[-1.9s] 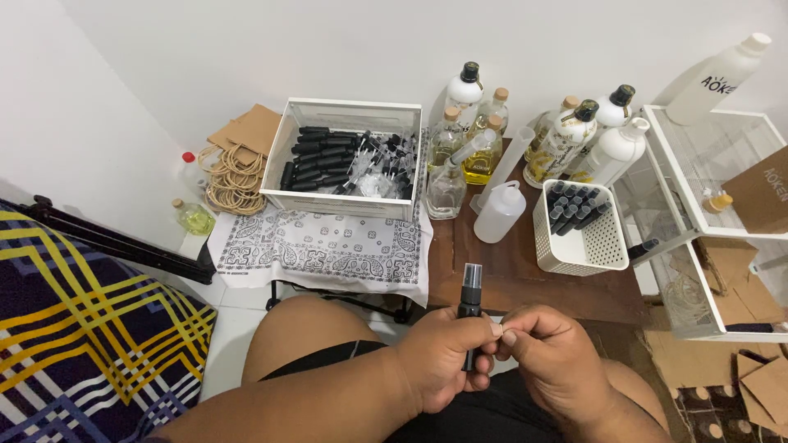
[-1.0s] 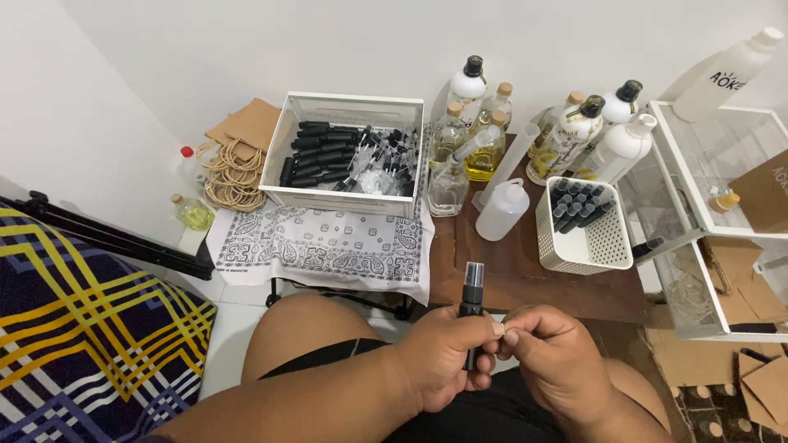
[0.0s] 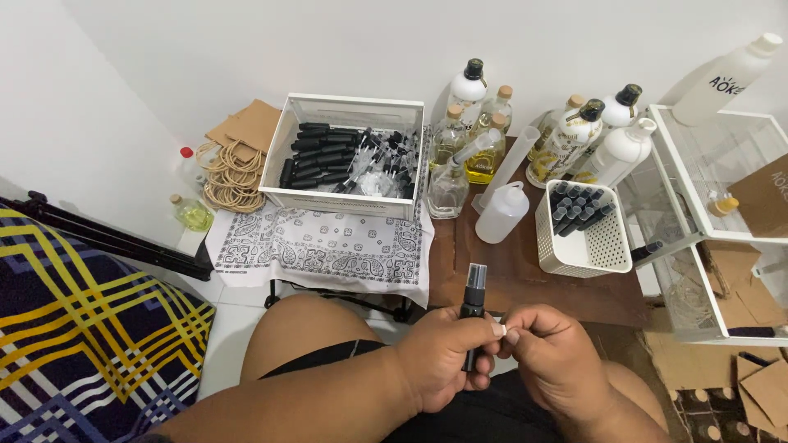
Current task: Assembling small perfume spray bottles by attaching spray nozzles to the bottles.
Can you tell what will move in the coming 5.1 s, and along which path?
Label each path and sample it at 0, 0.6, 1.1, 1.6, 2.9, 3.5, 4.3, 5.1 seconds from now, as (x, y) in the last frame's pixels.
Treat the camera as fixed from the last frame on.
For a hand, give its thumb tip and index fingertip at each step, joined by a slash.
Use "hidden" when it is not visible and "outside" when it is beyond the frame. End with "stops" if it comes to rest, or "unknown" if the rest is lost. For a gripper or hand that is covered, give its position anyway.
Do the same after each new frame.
small black spray bottle with clear cap: (473, 313) (464, 309) (461, 308) (464, 310) (460, 309) (510, 320) (489, 295) (488, 295)
small AOKEN logo sticker: (504, 329) (499, 320) (498, 319) (498, 320) (511, 319) (556, 271) (539, 304) (500, 313)
left hand: (503, 328)/(490, 338) (495, 325)/(485, 323) (494, 317)/(487, 319) (498, 321)/(487, 320) (485, 319)/(489, 321) (516, 379)/(511, 341) (501, 325)/(491, 301) (506, 332)/(495, 299)
right hand: (505, 333)/(505, 338) (502, 325)/(501, 325) (513, 327)/(508, 326) (508, 325)/(504, 322) (525, 324)/(528, 317) (528, 317)/(570, 272) (556, 305)/(557, 306) (516, 306)/(504, 314)

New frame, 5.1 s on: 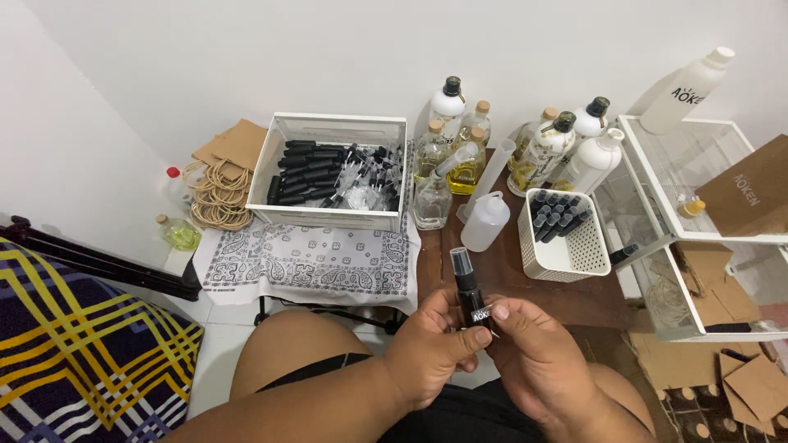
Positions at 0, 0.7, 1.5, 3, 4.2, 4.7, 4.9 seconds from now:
small AOKEN logo sticker: (481, 315) (477, 317) (476, 314) (477, 313) (469, 305) stops
left hand: (488, 334)/(477, 303) (490, 334)/(472, 306) (487, 326)/(468, 307) (478, 318)/(481, 299) (453, 304)/(472, 296) (475, 317)/(478, 285) (475, 318)/(485, 289)

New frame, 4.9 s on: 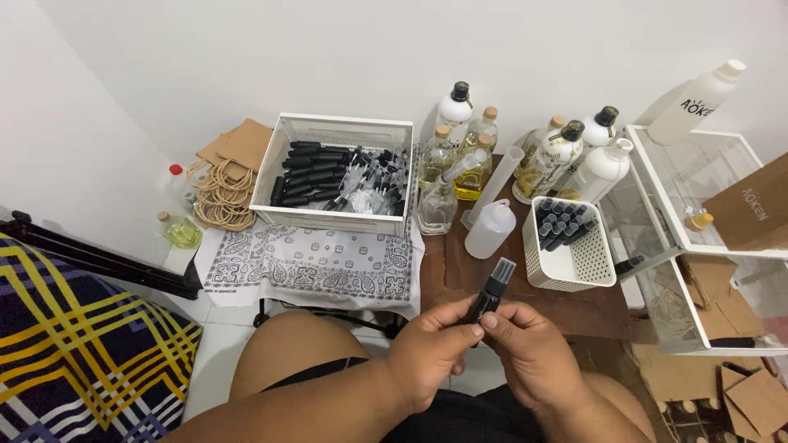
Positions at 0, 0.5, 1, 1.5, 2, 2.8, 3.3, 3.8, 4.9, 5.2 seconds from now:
small black spray bottle with clear cap: (488, 302) (479, 307) (471, 307) (471, 305) (468, 306) (473, 309) (474, 310) (471, 308) (450, 285) (453, 288)
small AOKEN logo sticker: (479, 316) (474, 319) (469, 322) (469, 321) (466, 319) (471, 325) (470, 324) (469, 318) (452, 296) (455, 300)
left hand: (480, 327)/(490, 297) (471, 315)/(485, 313) (457, 306)/(484, 312) (459, 324)/(485, 305) (460, 316)/(483, 307) (461, 311)/(481, 314) (461, 326)/(485, 313) (458, 312)/(483, 307) (445, 300)/(457, 287) (446, 306)/(462, 291)
right hand: (487, 321)/(491, 322) (477, 331)/(484, 331) (476, 322)/(475, 334) (479, 317)/(476, 324) (473, 324)/(473, 327) (478, 322)/(480, 329) (481, 322)/(482, 328) (478, 322)/(477, 327) (485, 326)/(487, 321) (491, 321)/(483, 314)

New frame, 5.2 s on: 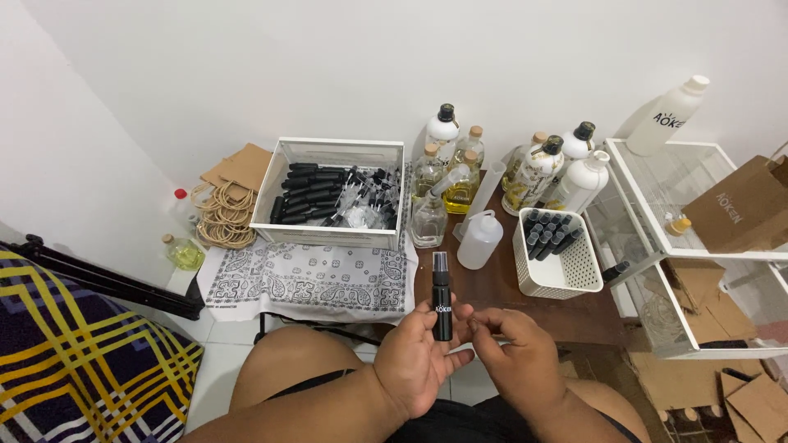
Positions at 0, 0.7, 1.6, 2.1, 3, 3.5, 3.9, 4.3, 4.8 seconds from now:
small black spray bottle with clear cap: (441, 298) (441, 297) (454, 299) (508, 281) (574, 273) (672, 254) (618, 321) (614, 318) (613, 313)
left hand: (435, 315)/(450, 300) (437, 310)/(451, 298) (449, 311)/(459, 307) (423, 304)/(433, 292) (376, 293)/(380, 294) (373, 300)/(373, 304) (373, 306)/(374, 301) (377, 300)/(377, 305) (361, 299)/(365, 306)
right hand: (478, 328)/(471, 322) (482, 323)/(488, 299) (475, 327)/(464, 308) (496, 289)/(502, 274) (559, 273)/(576, 282) (662, 256)/(680, 253) (604, 320)/(613, 318) (602, 316)/(616, 312) (599, 315)/(616, 309)

